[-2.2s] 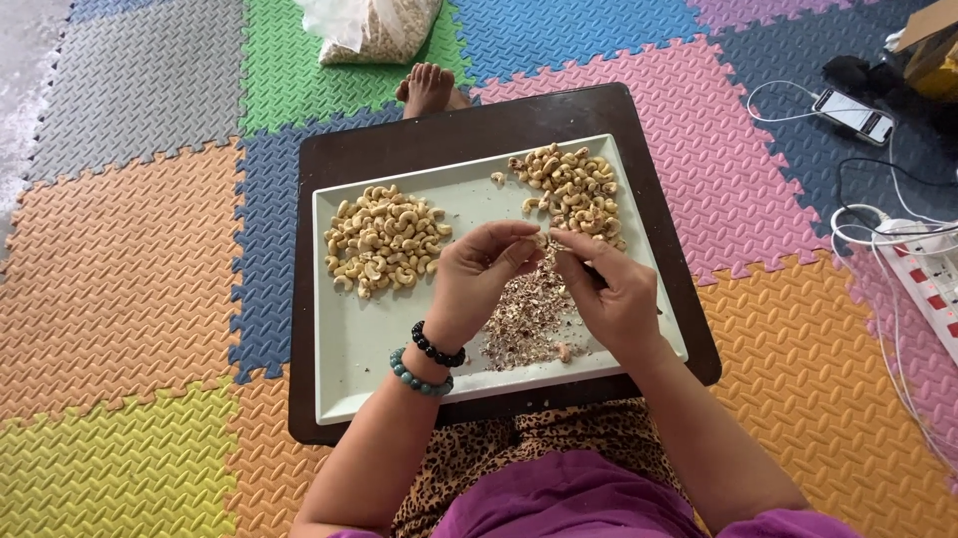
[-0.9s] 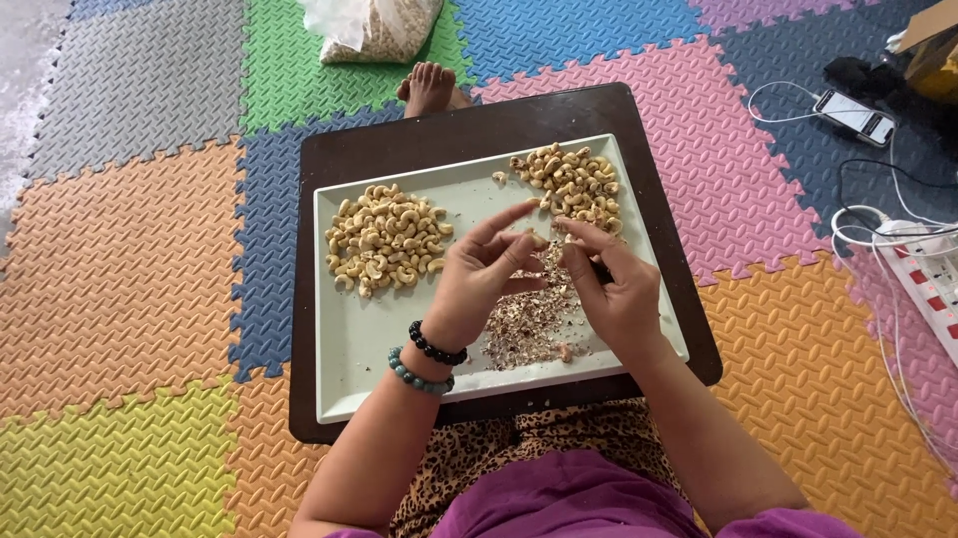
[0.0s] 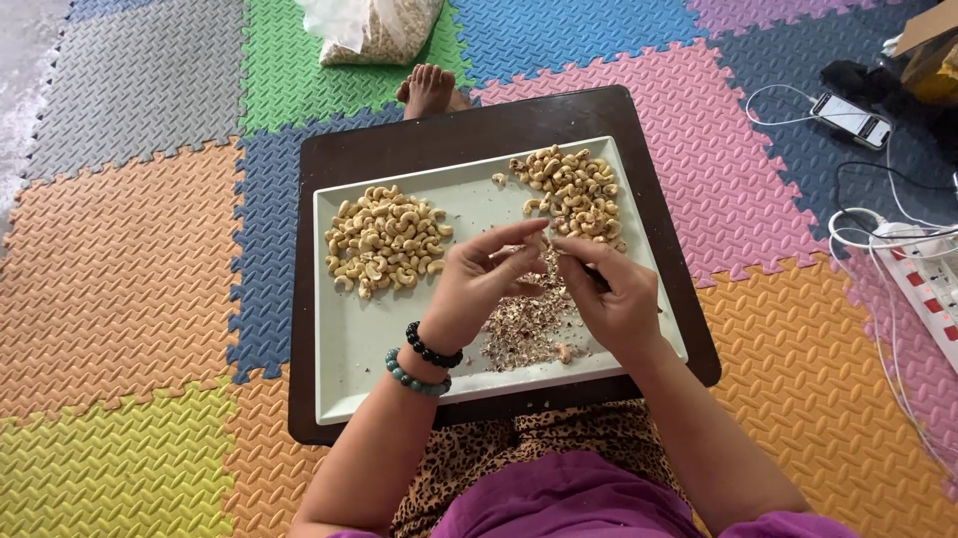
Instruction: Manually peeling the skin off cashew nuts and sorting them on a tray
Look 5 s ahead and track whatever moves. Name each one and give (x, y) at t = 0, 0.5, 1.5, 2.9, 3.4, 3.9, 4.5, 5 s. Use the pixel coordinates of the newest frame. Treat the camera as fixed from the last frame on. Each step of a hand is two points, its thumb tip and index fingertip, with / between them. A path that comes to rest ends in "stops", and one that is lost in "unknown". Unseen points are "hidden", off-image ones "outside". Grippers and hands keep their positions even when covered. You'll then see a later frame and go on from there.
small black-handled peeling knife: (596, 275) (595, 275) (616, 269) (604, 270) (608, 272) (612, 269) (598, 273) (590, 278)
cashew nut: hidden hidden hidden (534, 244) (509, 232) hidden hidden hidden
cashew nut: (500, 178) (500, 178) (500, 178) (500, 178) (500, 178) (500, 178) (535, 210) (538, 242)
left hand: (534, 250)/(542, 223) (537, 257)/(546, 230) (395, 191)/(389, 170) (531, 252)/(544, 227) (506, 238)/(503, 203) (490, 179)/(495, 175) (523, 215)/(532, 204) (526, 246)/(534, 232)
right hand: (564, 257)/(559, 239) (553, 259)/(553, 240) (592, 242)/(583, 225) (574, 250)/(567, 231) (583, 250)/(576, 230) (583, 247)/(577, 229) (565, 253)/(557, 237) (550, 256)/(541, 242)

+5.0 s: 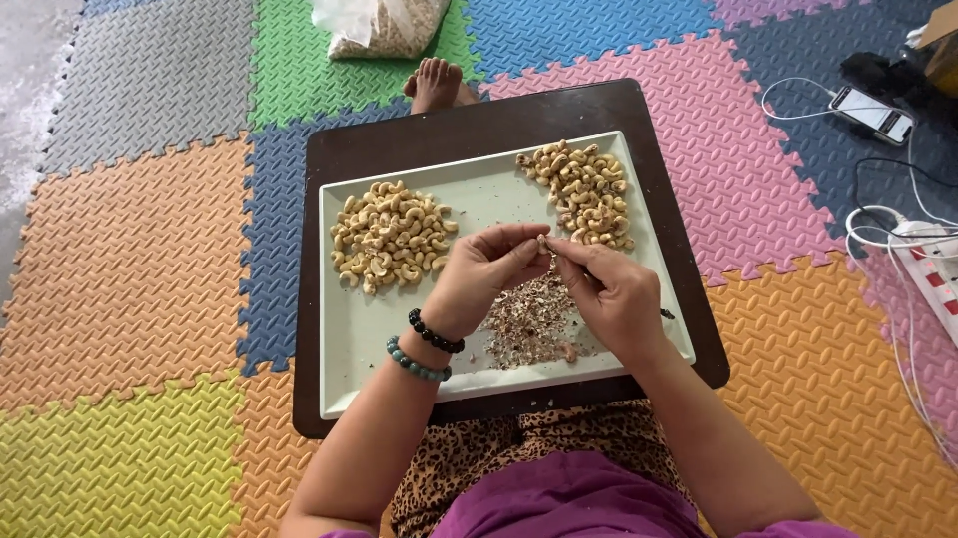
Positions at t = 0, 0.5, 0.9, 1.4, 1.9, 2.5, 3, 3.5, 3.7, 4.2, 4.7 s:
left hand: (531, 245)/(540, 231) (533, 251)/(541, 234) (525, 258)/(531, 244) (537, 245)/(539, 232) (538, 249)/(539, 224) (545, 255)/(541, 233) stops
right hand: (555, 255)/(546, 241) (554, 259)/(545, 247) (549, 268)/(541, 259) (565, 251)/(554, 238) (561, 254)/(553, 230) (561, 254)/(553, 239) (552, 255)/(547, 241) stops

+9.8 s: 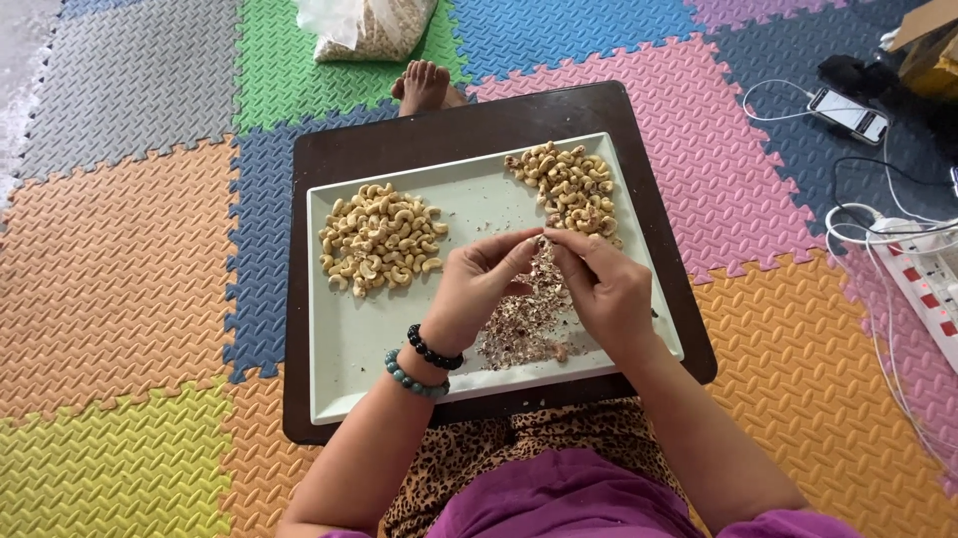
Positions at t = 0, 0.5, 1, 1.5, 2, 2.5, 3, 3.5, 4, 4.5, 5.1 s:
right hand: (559, 246)/(550, 231) (547, 254)/(544, 228) (549, 256)/(540, 236) (552, 256)/(545, 231) (549, 253)/(542, 225) (546, 257)/(538, 236) (549, 255)/(542, 241) (541, 257)/(540, 232) (551, 256)/(535, 238) (547, 257)/(534, 240) (570, 244)/(558, 230)

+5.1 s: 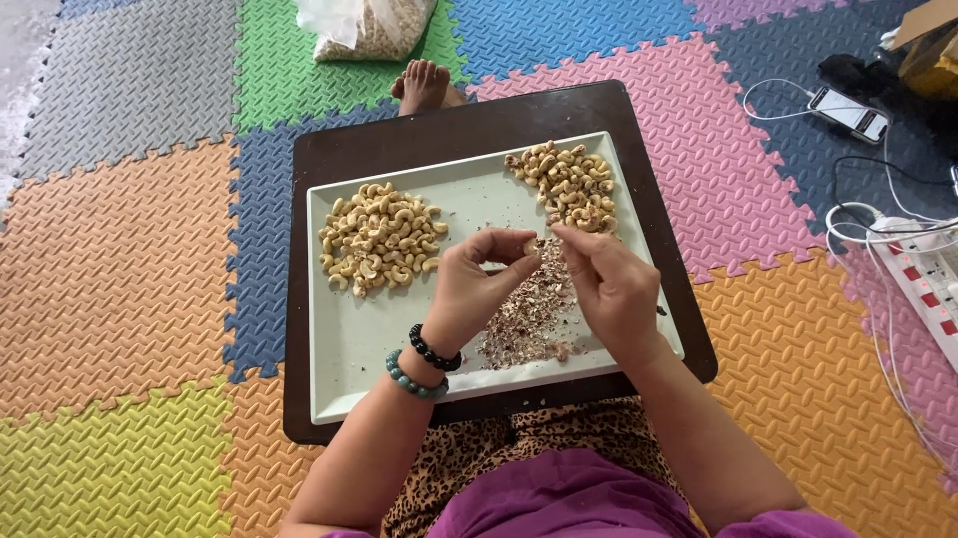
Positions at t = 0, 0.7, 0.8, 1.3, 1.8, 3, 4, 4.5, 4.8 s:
small black-handled peeling knife: (599, 271) (635, 262) (636, 261) (641, 265) (583, 275) (580, 274) (585, 269) stops
left hand: (543, 257)/(530, 236) (407, 209)/(390, 176) (469, 205)/(460, 204) (564, 241)/(563, 232) (532, 248)/(525, 224) (537, 253)/(534, 224) (544, 257)/(538, 230) stops
right hand: (569, 243)/(557, 228) (612, 230)/(609, 210) (613, 229)/(611, 210) (615, 231)/(615, 208) (545, 256)/(539, 235) (545, 252)/(540, 236) (550, 244)/(543, 230) stops

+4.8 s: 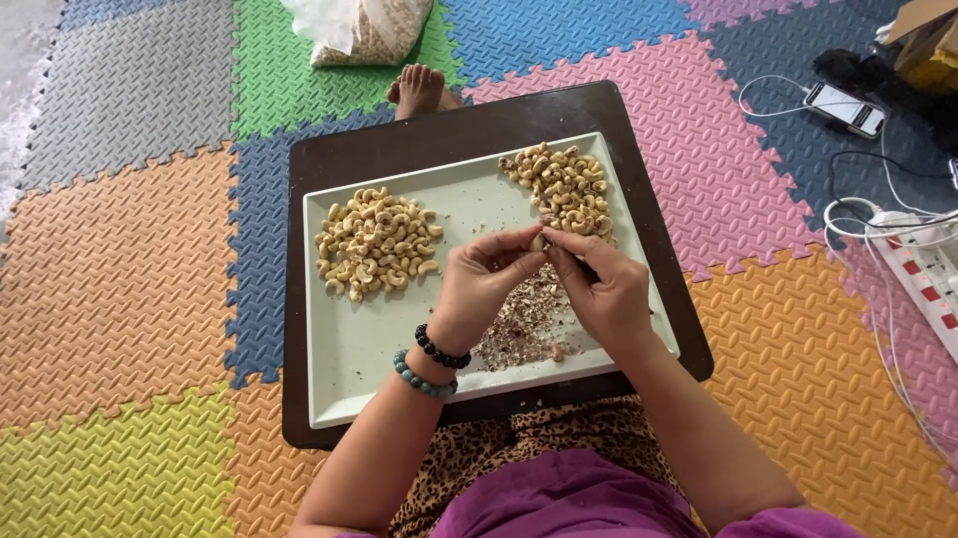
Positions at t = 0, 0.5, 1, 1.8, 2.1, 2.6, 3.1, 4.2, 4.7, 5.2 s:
left hand: (548, 258)/(539, 230) (546, 255)/(535, 227) (546, 258)/(537, 233) (545, 257)/(539, 236) (544, 256)/(538, 233) (542, 254)/(537, 230) (534, 246)/(538, 222) (539, 254)/(536, 233) (545, 254)/(538, 232) (532, 240)/(533, 218)

